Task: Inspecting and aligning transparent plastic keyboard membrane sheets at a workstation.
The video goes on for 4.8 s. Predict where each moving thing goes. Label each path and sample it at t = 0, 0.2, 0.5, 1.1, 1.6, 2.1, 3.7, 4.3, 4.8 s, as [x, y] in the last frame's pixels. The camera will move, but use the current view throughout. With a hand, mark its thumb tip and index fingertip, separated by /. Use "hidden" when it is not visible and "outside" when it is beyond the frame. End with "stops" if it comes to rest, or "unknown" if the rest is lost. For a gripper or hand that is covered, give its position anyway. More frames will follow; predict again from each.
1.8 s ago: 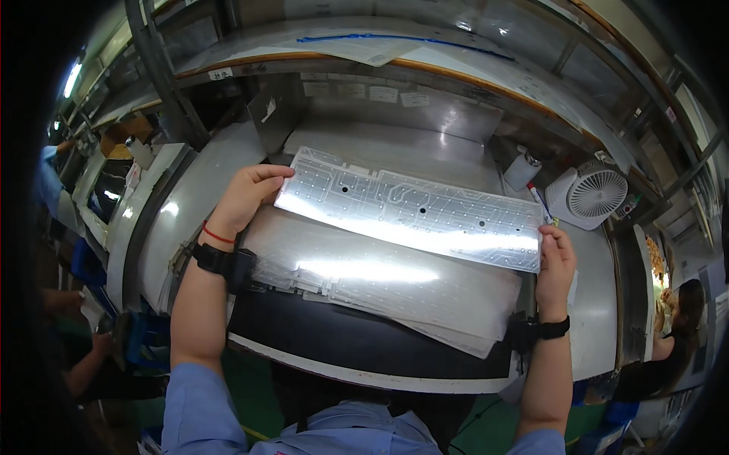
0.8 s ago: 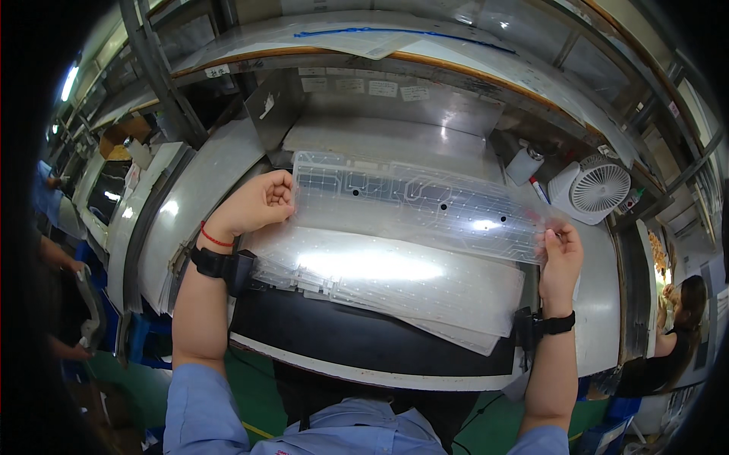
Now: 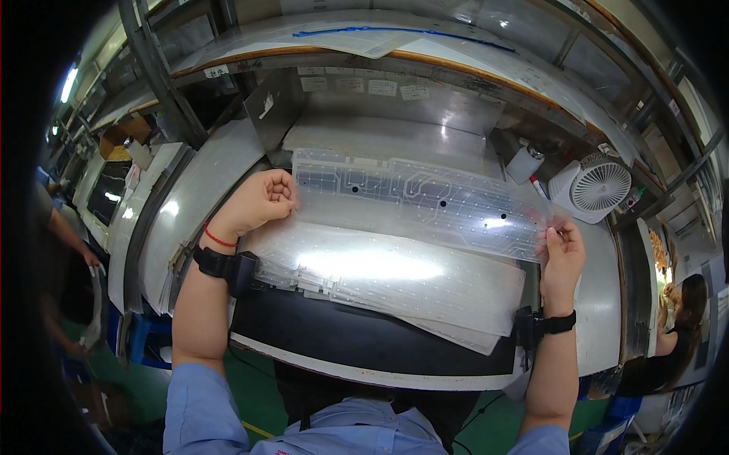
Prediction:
transparent keyboard membrane sheet: [426, 205] [428, 205] [427, 204] [427, 204] [424, 200] [415, 196] [399, 239] [401, 247] [408, 221]
left hand: [294, 206]/[294, 198] [293, 205]/[296, 195] [293, 204]/[295, 194] [294, 196]/[296, 191] [291, 191]/[295, 183] [287, 178]/[292, 175] [278, 165]/[288, 163] [297, 201]/[301, 190] [292, 175]/[299, 172]
right hand: [550, 230]/[552, 219] [551, 230]/[553, 218] [551, 229]/[552, 218] [551, 229]/[552, 218] [548, 231]/[549, 220] [533, 258]/[537, 252] [509, 260]/[508, 253] [518, 246]/[517, 237] [530, 237]/[531, 230]

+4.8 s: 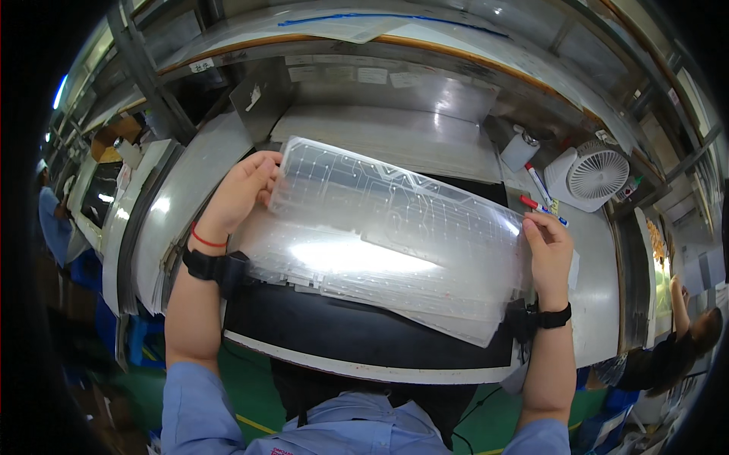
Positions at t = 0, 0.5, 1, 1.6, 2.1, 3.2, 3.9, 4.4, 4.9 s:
transparent keyboard membrane sheet: [399, 210] [415, 217] [415, 217] [415, 216] [418, 214] [394, 264] [421, 257] [443, 227] [448, 236]
left hand: [278, 167]/[285, 164] [323, 259]/[337, 250] [321, 261]/[339, 251] [318, 261]/[334, 250] [316, 240]/[321, 230] [299, 195]/[300, 194] [303, 206]/[306, 208] [316, 238]/[321, 231] [317, 246]/[327, 235]
right hand: [526, 225]/[527, 218] [523, 225]/[524, 218] [523, 224]/[523, 216] [522, 224]/[522, 216] [525, 225]/[525, 217] [526, 235]/[529, 220] [548, 217]/[544, 216] [567, 214]/[561, 214] [570, 215]/[570, 211]

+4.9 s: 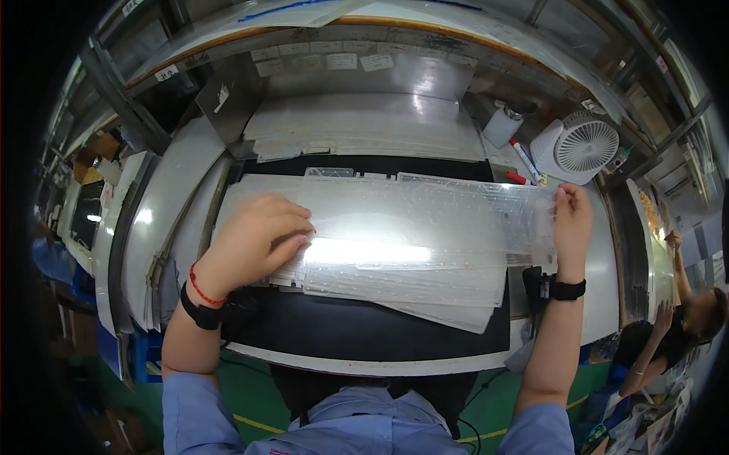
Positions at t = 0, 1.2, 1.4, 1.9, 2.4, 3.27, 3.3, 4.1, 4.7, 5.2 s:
left hand: [297, 243]/[306, 231] [303, 253]/[311, 246] [300, 253]/[314, 245] [299, 252]/[312, 241] [301, 252]/[311, 242] [306, 255]/[313, 239] [304, 254]/[311, 239] [311, 264]/[313, 241] [285, 228]/[279, 229] [301, 234]/[291, 223]
right hand: [560, 190]/[559, 186] [528, 199]/[539, 195] [528, 199]/[540, 195] [528, 199]/[540, 195] [532, 199]/[544, 195] [532, 198]/[542, 193] [532, 199]/[542, 193] [547, 193]/[546, 183] stops

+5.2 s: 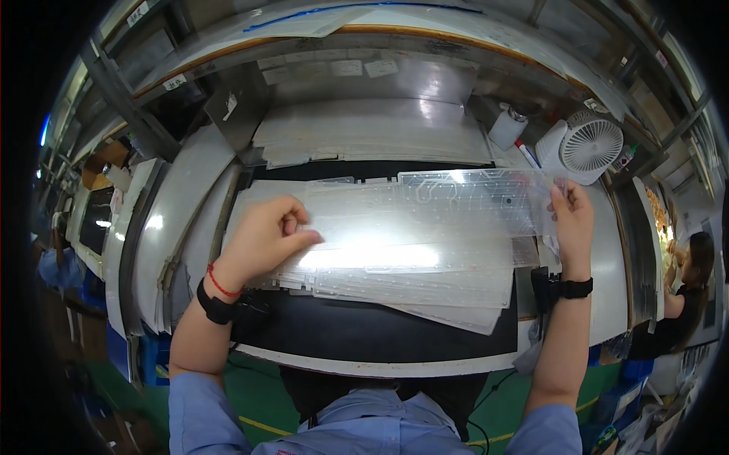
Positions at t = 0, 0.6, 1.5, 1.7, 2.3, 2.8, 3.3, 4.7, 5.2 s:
transparent keyboard membrane sheet: [435, 213] [433, 216] [407, 173] [391, 192] [381, 177] [408, 235] [423, 236] [398, 213] [407, 221]
left hand: [310, 238]/[301, 227] [316, 263]/[306, 235] [264, 179]/[267, 176] [254, 174]/[261, 165] [246, 163]/[259, 162] [281, 204]/[284, 200] [302, 236]/[295, 235] [279, 188]/[281, 170] [294, 218]/[299, 185]
right hand: [553, 189]/[552, 184] [552, 191]/[550, 187] [551, 192]/[550, 187] [545, 208]/[545, 204] [531, 202]/[528, 195] [527, 200]/[527, 181] [528, 200]/[527, 184] [533, 195]/[534, 183] [522, 197]/[523, 185]

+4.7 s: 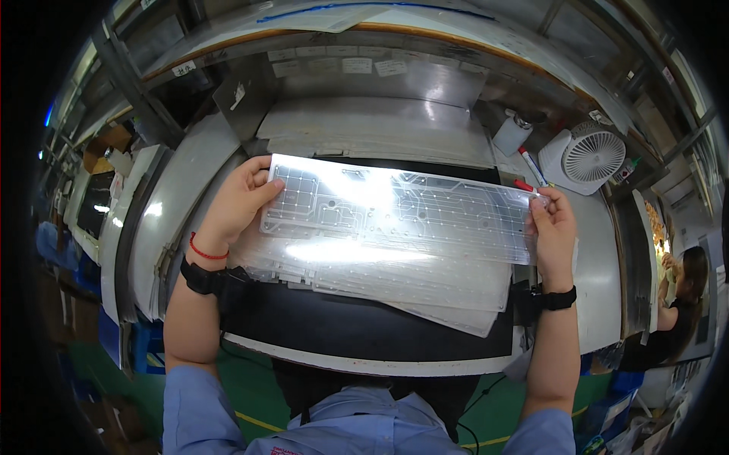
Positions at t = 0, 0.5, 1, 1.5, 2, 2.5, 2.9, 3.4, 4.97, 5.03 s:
transparent keyboard membrane sheet: [401, 213] [409, 221] [413, 222] [415, 220] [408, 209] [402, 207] [388, 211] [368, 238] [357, 256] [358, 256]
left hand: [283, 181]/[285, 163] [297, 212]/[303, 179] [319, 249]/[333, 232] [319, 250]/[325, 239] [271, 173]/[271, 158] [267, 167]/[271, 174] [255, 161]/[262, 161] [233, 154]/[235, 153] unknown
right hand: [534, 202]/[536, 190] [523, 203]/[525, 191] [522, 203]/[523, 192] [523, 202]/[523, 191] [535, 202]/[537, 190] [528, 203]/[529, 192] [500, 236]/[502, 222] [597, 220]/[586, 198] [441, 290]/[443, 270] [441, 290]/[443, 270]

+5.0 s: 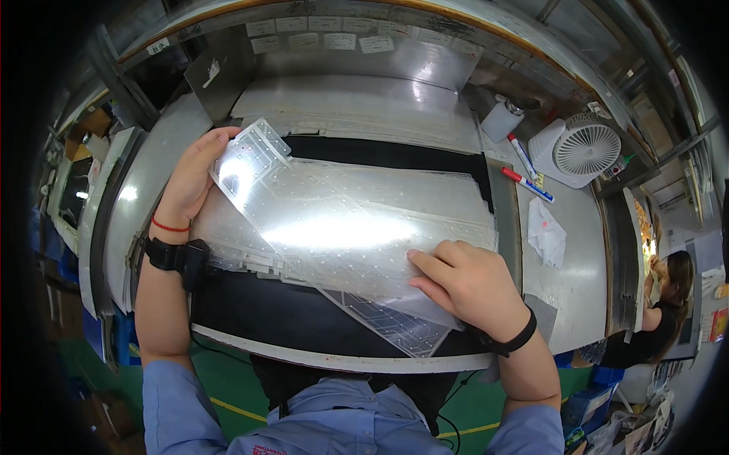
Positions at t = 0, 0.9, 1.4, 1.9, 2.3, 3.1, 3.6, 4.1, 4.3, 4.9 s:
transparent keyboard membrane sheet: [330, 245] [331, 244] [331, 245] [332, 245] [331, 245] [333, 241] [331, 209] [364, 191] [370, 183] [354, 190]
right hand: [420, 283]/[422, 261] [419, 286]/[423, 265] [420, 285]/[423, 263] [420, 286]/[421, 262] [420, 287]/[421, 260] [437, 266]/[446, 257] [458, 241]/[451, 225] [507, 200]/[506, 191] [524, 195]/[524, 185] [540, 204]/[541, 196]

